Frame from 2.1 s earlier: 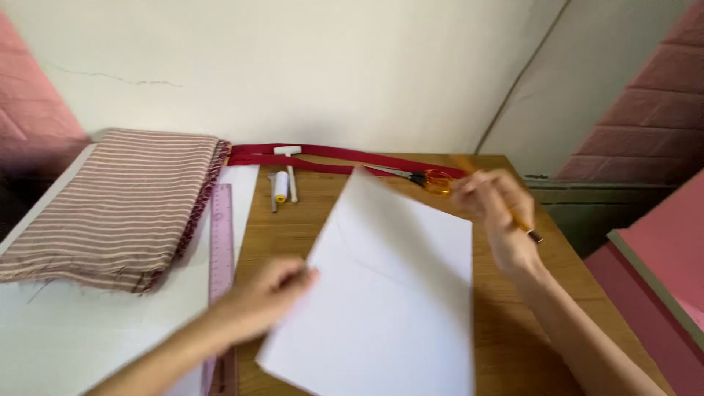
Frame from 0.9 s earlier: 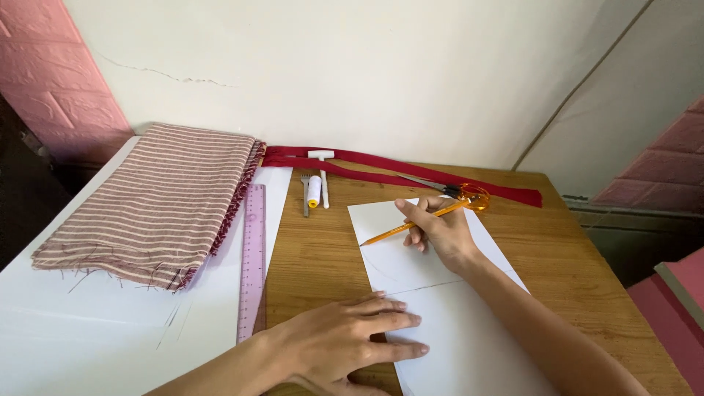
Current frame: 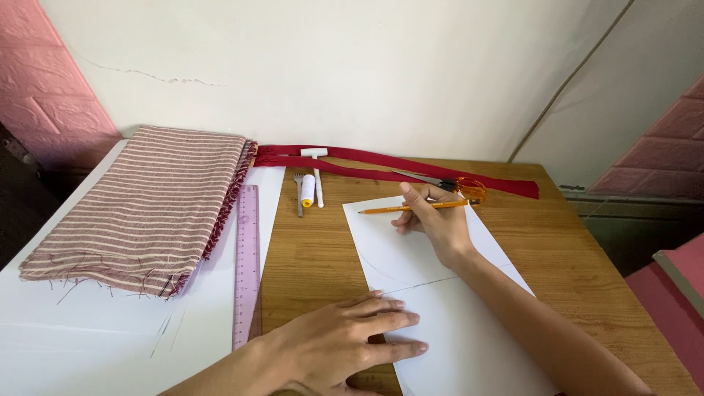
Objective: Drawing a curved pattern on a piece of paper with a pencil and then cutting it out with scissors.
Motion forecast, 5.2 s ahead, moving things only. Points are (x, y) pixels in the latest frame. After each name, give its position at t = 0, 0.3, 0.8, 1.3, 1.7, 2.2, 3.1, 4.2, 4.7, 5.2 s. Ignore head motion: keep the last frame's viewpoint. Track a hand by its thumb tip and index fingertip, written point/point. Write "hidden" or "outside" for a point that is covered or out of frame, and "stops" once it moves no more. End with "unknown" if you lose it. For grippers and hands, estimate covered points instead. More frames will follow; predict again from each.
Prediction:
white sheet of paper: (447, 284) (447, 284) (447, 284) (447, 284) (447, 284) (414, 307) (412, 324) (442, 276) stops
orange pencil: (418, 207) (416, 212) (415, 210) (421, 207) (423, 207) (426, 180) (448, 205) (396, 233) stops
left hand: outside/(420, 350) (380, 394)/(421, 350) (376, 394)/(420, 349) outside/(420, 351) (377, 390)/(421, 349) (403, 362)/(349, 352) outside/(377, 322) (441, 347)/(410, 282) stops
right hand: (403, 185)/(413, 210) (397, 190)/(415, 217) (401, 187)/(416, 215) (407, 184)/(406, 205) (412, 183)/(411, 207) (428, 184)/(421, 183) (420, 185)/(442, 203) (376, 221)/(397, 242) stops

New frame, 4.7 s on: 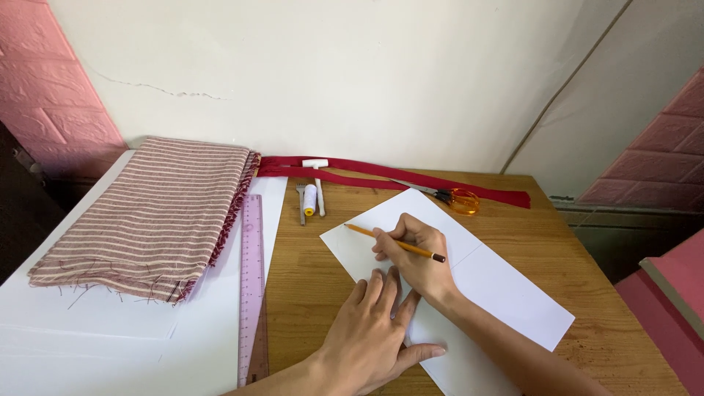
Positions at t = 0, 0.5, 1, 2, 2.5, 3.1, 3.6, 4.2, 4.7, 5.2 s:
white sheet of paper: (442, 282) (442, 282) (430, 288) (412, 307) (392, 303) (390, 189) (382, 197) (372, 194) (334, 181) (277, 149)
orange pencil: (395, 241) (395, 240) (454, 189) (395, 185) (395, 185) hidden hidden hidden hidden (419, 194)
left hand: (444, 350)/(411, 286) (443, 349)/(411, 285) (425, 343)/(387, 286) unknown
right hand: (377, 230)/(398, 248) (378, 229)/(399, 248) (434, 185)/(440, 192) (384, 237)/(378, 205) (413, 237)/(423, 225) (486, 193)/(487, 184) (461, 209)/(468, 176) (481, 197)/(478, 189) (471, 217)/(466, 207) (434, 206)/(433, 192)

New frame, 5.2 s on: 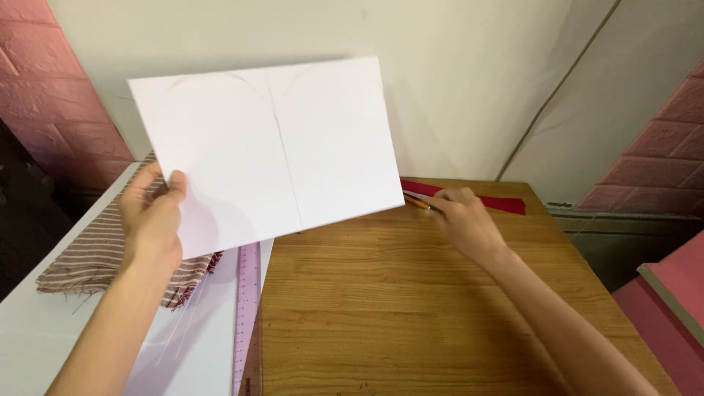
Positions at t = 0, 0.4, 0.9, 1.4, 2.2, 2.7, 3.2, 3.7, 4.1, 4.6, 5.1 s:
white sheet of paper: (275, 158) (297, 165) (359, 205) (382, 209) (387, 257) (379, 264) stops
orange pencil: (416, 200) (419, 196) (570, 171) (431, 222) (504, 215) (425, 262) (406, 287) (406, 286) (407, 288) (416, 275) (419, 275)
left hand: (184, 177)/(180, 163) (202, 183)/(199, 164) (261, 209)/(263, 198) (318, 254)/(303, 238) (329, 266)/(330, 252) (349, 324)/(321, 241) (352, 326)/(321, 247) stops
right hand: (430, 213)/(429, 199) (441, 206)/(439, 208) (574, 196)/(573, 161) (412, 318)/(423, 256) (485, 256)/(503, 255) (433, 232)/(417, 265) (388, 272)/(410, 297) (391, 269)/(408, 293) (390, 270)/(405, 295) (400, 259)/(412, 285) (403, 257)/(415, 284)

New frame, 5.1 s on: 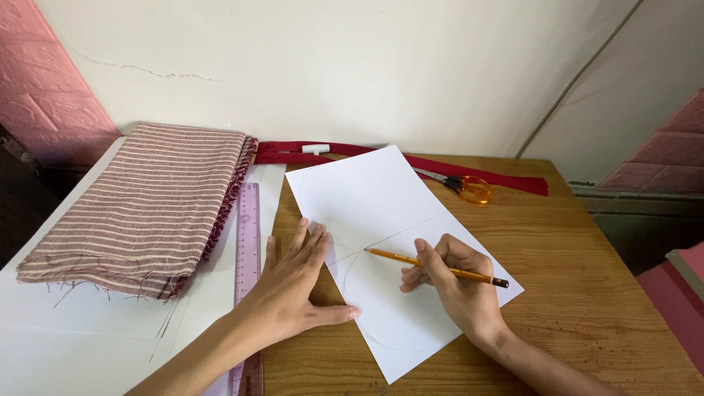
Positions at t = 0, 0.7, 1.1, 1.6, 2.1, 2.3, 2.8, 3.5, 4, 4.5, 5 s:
white sheet of paper: (393, 246) (393, 246) (393, 246) (393, 246) (393, 246) (393, 246) (391, 258) (401, 257) (306, 236) (318, 251) (375, 297)
orange pencil: (436, 266) (437, 273) (429, 280) (433, 269) (424, 281) (427, 273) (431, 267) (487, 226) (533, 194) (537, 187) (464, 231)
left hand: (359, 315)/(327, 231) (360, 317)/(329, 233) (360, 330)/(328, 232) (361, 330)/(328, 232) (361, 330)/(328, 231) (360, 330)/(329, 231) (348, 293)/(312, 207) (353, 274)/(314, 247) (261, 155)/(273, 143) (311, 156)/(328, 150) (361, 261)/(355, 216)
right hand: (417, 245)/(431, 275) (401, 253)/(423, 277) (391, 264)/(412, 285) (398, 254)/(415, 275) (386, 268)/(410, 288) (391, 261)/(411, 281) (410, 246)/(428, 272) (512, 247)/(476, 225) (523, 192)/(506, 186) (563, 179)/(528, 165) (448, 208)/(441, 225)

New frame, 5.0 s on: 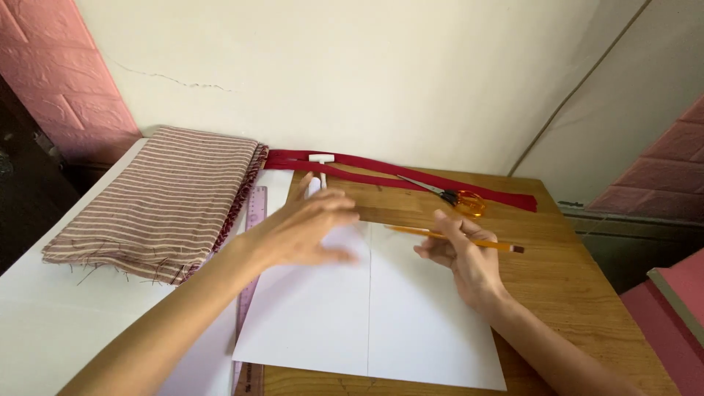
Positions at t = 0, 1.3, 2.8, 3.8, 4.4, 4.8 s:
white sheet of paper: (370, 295) (368, 270) stops
orange pencil: (454, 238) (440, 223) (435, 225) (436, 243) (439, 255) (438, 257)
left hand: (358, 259)/(355, 219) (350, 294)/(343, 222) (350, 296)/(341, 228) (351, 297)/(343, 233) (349, 295)/(361, 250) (349, 298)/(361, 252)
right hand: (441, 215)/(433, 231) (410, 207)/(423, 228) (407, 207)/(423, 229) (403, 230)/(421, 250) (406, 240)/(423, 263) (405, 243)/(423, 267)

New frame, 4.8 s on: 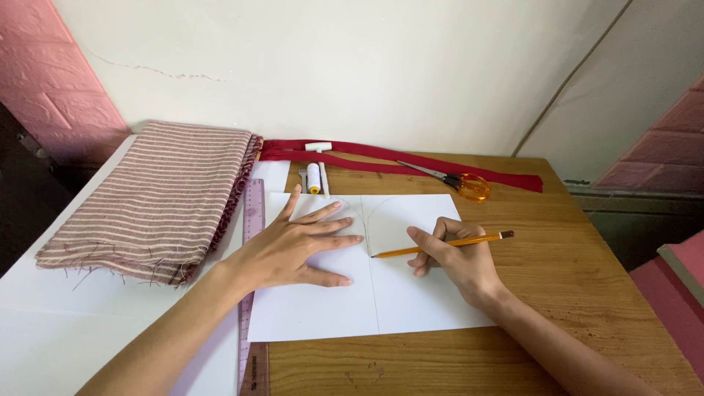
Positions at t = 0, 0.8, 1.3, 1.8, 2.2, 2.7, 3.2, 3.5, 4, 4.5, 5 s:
white sheet of paper: (371, 261) (371, 261) (371, 261) (371, 261) (371, 261) (371, 261) (371, 261) (371, 261) (377, 264) (358, 265) (352, 265)
orange pencil: (441, 245) (448, 269) (454, 272) (454, 279) (457, 292) (456, 292) (558, 242) (638, 213) (551, 223) (538, 217) (520, 218)
left hand: (351, 291)/(362, 243) (350, 291)/(361, 242) (344, 285)/(361, 241) (345, 286)/(361, 241) (345, 287)/(360, 242) (345, 286)/(360, 241) (343, 279)/(356, 230) (294, 204)/(295, 190) (379, 352)/(377, 257) (349, 282)/(354, 206) (349, 268)/(356, 193)
right hand: (407, 232)/(427, 256) (413, 251)/(432, 277) (424, 254)/(444, 281) (420, 266)/(449, 293) (419, 275)/(451, 302) (420, 276)/(453, 304) (535, 224)/(549, 256) (645, 172)/(633, 206) (534, 192)/(521, 215) (525, 181)/(487, 199) (515, 184)/(474, 200)

